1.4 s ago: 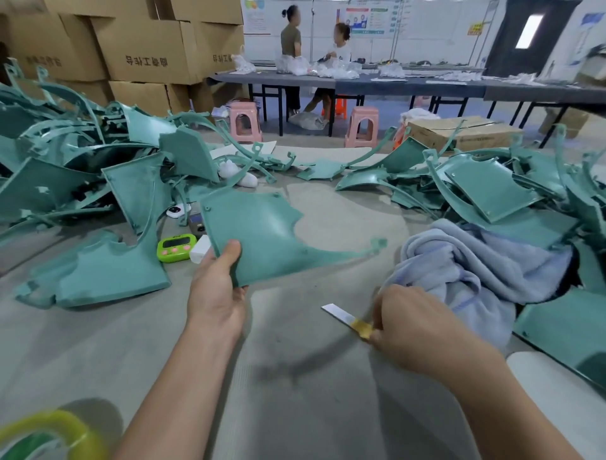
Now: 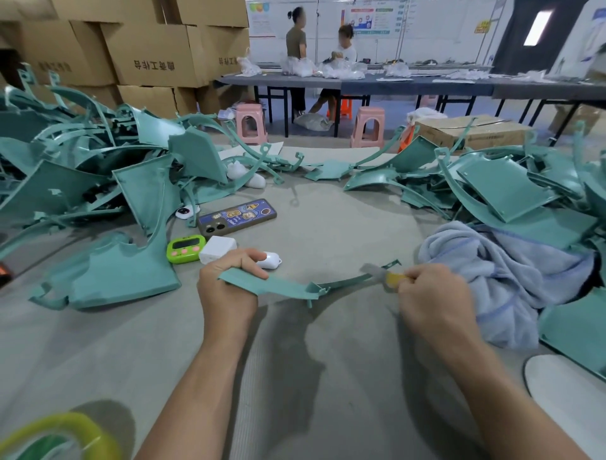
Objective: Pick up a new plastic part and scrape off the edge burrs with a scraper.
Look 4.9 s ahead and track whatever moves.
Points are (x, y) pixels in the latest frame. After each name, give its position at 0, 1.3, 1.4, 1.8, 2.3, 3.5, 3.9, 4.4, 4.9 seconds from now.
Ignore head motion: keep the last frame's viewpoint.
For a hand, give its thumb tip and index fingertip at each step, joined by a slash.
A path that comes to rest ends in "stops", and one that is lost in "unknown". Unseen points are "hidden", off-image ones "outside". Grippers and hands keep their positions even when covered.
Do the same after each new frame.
teal plastic part with curved arm: (289, 288) (292, 288) (292, 287) (299, 283) (307, 279) (308, 287) (308, 285) (303, 271) (310, 269)
yellow-handled scraper blade: (386, 276) (356, 286) (397, 273) (391, 275) (360, 257) (367, 277) (367, 274) (349, 251) (374, 247)
left hand: (249, 282)/(264, 279) (247, 285)/(270, 277) (247, 283)/(270, 275) (256, 280)/(272, 260) (274, 289)/(276, 287) (260, 283)/(262, 290) (260, 287)/(263, 293) (264, 296)/(261, 301) (270, 299)/(265, 300)
right hand: (408, 280)/(407, 296) (369, 290)/(373, 302) (410, 279)/(413, 295) (401, 279)/(409, 300) (371, 274)/(365, 287) (385, 286)/(385, 299) (386, 286)/(384, 298) (369, 269)/(367, 290) (383, 262)/(387, 286)

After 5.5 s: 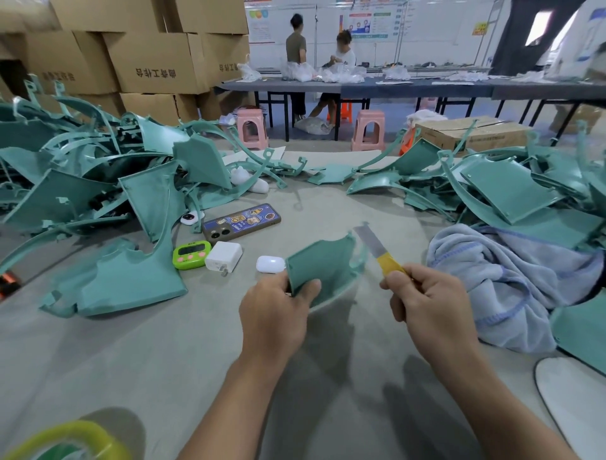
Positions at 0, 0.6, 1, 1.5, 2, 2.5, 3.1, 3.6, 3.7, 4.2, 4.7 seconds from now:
teal plastic part with curved arm: (322, 268) (323, 264) (312, 260) (318, 275) (323, 271) (335, 279) (367, 281) (329, 281) (317, 270) (301, 269) (298, 269)
yellow-handled scraper blade: (382, 254) (377, 264) (370, 254) (340, 272) (394, 254) (373, 269) (388, 258) (422, 242) (419, 241) (390, 258) (335, 291)
left hand: (315, 276)/(303, 291) (301, 287)/(318, 262) (300, 272)/(298, 291) (316, 279)/(328, 287) (310, 283)/(328, 277) (318, 287)/(334, 273) (342, 334)/(367, 296) (307, 278)/(310, 272) (295, 272)/(296, 267) (275, 275)/(273, 268) (281, 271)/(280, 262)
right hand: (391, 273)/(387, 290) (387, 279)/(392, 300) (377, 274)/(382, 297) (355, 289)/(359, 313) (396, 273)/(391, 290) (387, 284)/(389, 302) (387, 279)/(385, 290) (414, 260)/(410, 269) (414, 262)/(409, 274) (398, 277)/(394, 298) (345, 308)/(341, 326)

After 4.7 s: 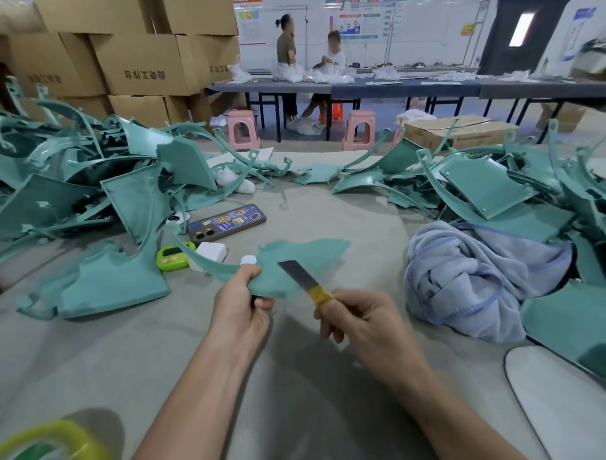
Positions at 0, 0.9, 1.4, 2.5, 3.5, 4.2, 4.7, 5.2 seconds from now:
teal plastic part with curved arm: (279, 267) (354, 280) (347, 302) (294, 276) (300, 277) (288, 246) (305, 275) (277, 238)
yellow-handled scraper blade: (312, 287) (399, 245) (379, 252) (309, 333) (375, 256) (355, 272) (387, 265) (388, 244)
left hand: (262, 269)/(261, 261) (221, 242)/(274, 263) (312, 283)/(319, 277) (277, 276)/(285, 284) (285, 281)/(292, 289) (282, 275)/(280, 261) (274, 271)/(270, 247) (266, 252)/(260, 238)
right hand: (321, 303)/(318, 322) (391, 260)/(386, 270) (378, 271)/(374, 283) (323, 335)/(309, 316) (372, 278)/(378, 300) (349, 301)/(340, 310) (384, 285)/(375, 287) (387, 268)/(377, 277)

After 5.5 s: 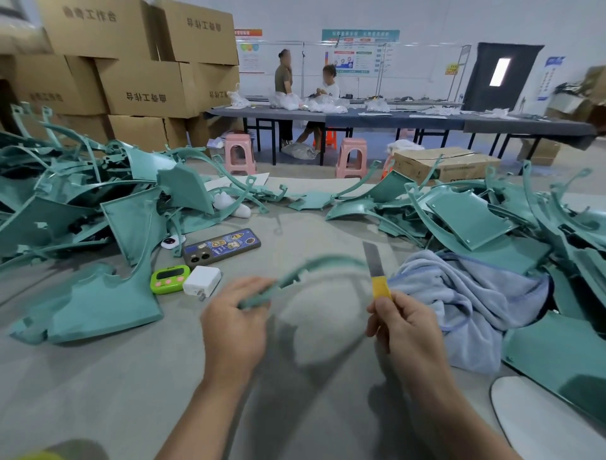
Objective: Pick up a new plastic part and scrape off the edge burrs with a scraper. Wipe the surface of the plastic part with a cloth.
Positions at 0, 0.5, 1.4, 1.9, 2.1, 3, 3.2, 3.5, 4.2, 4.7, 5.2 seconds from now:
teal plastic part with curved arm: (284, 283) (297, 298) (299, 294) (256, 274) (230, 289) (282, 335) (298, 330) (277, 344) (281, 336) (282, 319) (275, 326)
yellow-handled scraper blade: (378, 275) (348, 281) (401, 284) (382, 288) (348, 331) hidden hidden hidden hidden hidden hidden
light blue cloth: (471, 302) (471, 302) (471, 302) (471, 302) (471, 302) (396, 329) (398, 332) (387, 327) (392, 335) (402, 315) (364, 327)
left hand: (267, 300)/(278, 276) (278, 315)/(290, 289) (275, 310)/(287, 292) (247, 294)/(240, 292) (219, 289)/(203, 280) (285, 301)/(290, 306) (286, 286)/(289, 312) (259, 277)/(276, 298) (250, 278)/(256, 313) (240, 272)/(270, 291) (241, 270)/(250, 311)
right hand: (376, 298)/(366, 309) (364, 293)/(371, 319) (406, 286)/(406, 317) (382, 305)/(377, 328) (352, 316)/(373, 348) (296, 311)/(298, 306) (325, 262)/(329, 259) (282, 298)/(282, 307) (290, 285)/(298, 291) (310, 291)/(306, 291) (303, 264)/(295, 261)

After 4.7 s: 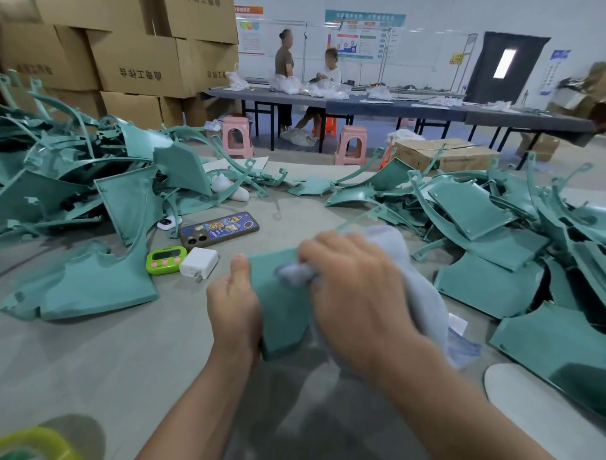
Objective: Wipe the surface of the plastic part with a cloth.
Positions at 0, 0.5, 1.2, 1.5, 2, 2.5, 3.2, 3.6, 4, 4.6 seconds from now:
teal plastic part with curved arm: (281, 302) (274, 308) (290, 305) (279, 316) (291, 306) (252, 289) (309, 300) (320, 272) (319, 293) (319, 281)
light blue cloth: (407, 299) (365, 311) (398, 309) (360, 324) (381, 312) (404, 307) (434, 287) stops
left hand: (239, 253)/(270, 273) (241, 251)/(250, 292) (256, 256)/(262, 300) (252, 255)/(259, 295) (256, 255)/(263, 294) (211, 254)/(220, 268) (293, 288)/(301, 277) (328, 327)/(327, 252) (299, 282)/(290, 259) (311, 296)/(310, 276)
right hand: (312, 273)/(308, 273) (304, 247)/(295, 244) (397, 249)/(394, 252) (306, 276)/(303, 272) (371, 244)/(365, 241) (415, 250)/(413, 245) (330, 283)/(319, 262) (324, 285)/(313, 264) (336, 302)/(329, 294) (355, 266)/(335, 285)

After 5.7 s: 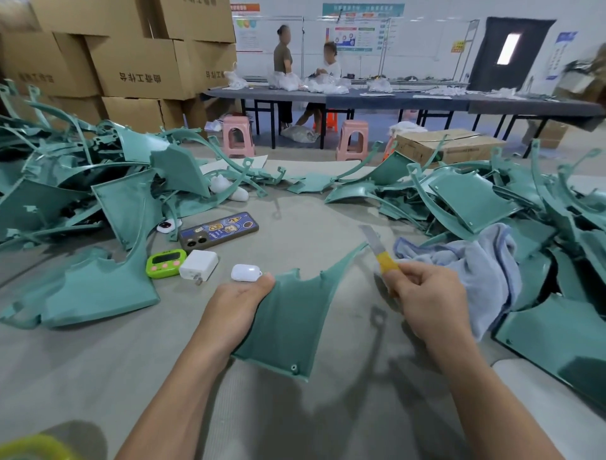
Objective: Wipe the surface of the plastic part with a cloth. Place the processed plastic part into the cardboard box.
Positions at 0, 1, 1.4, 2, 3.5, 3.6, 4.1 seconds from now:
teal plastic part with curved arm: (289, 318) (265, 298) (306, 295) (306, 275) (398, 324) (451, 356) hidden
yellow-handled scraper blade: (382, 253) (365, 276) (360, 285) (353, 300) hidden hidden hidden
light blue cloth: (473, 275) (473, 275) (473, 275) (410, 267) (349, 254) stops
left hand: (268, 273)/(271, 301) (239, 261)/(243, 280) (285, 285)/(297, 280) (290, 317)/(310, 265) (382, 294)/(378, 259) (430, 314)/(438, 292) unknown
right hand: (388, 271)/(381, 278) (371, 288)/(376, 309) (336, 301)/(322, 295) (395, 260)/(392, 260) (421, 312)/(411, 305) (485, 348)/(476, 349) unknown

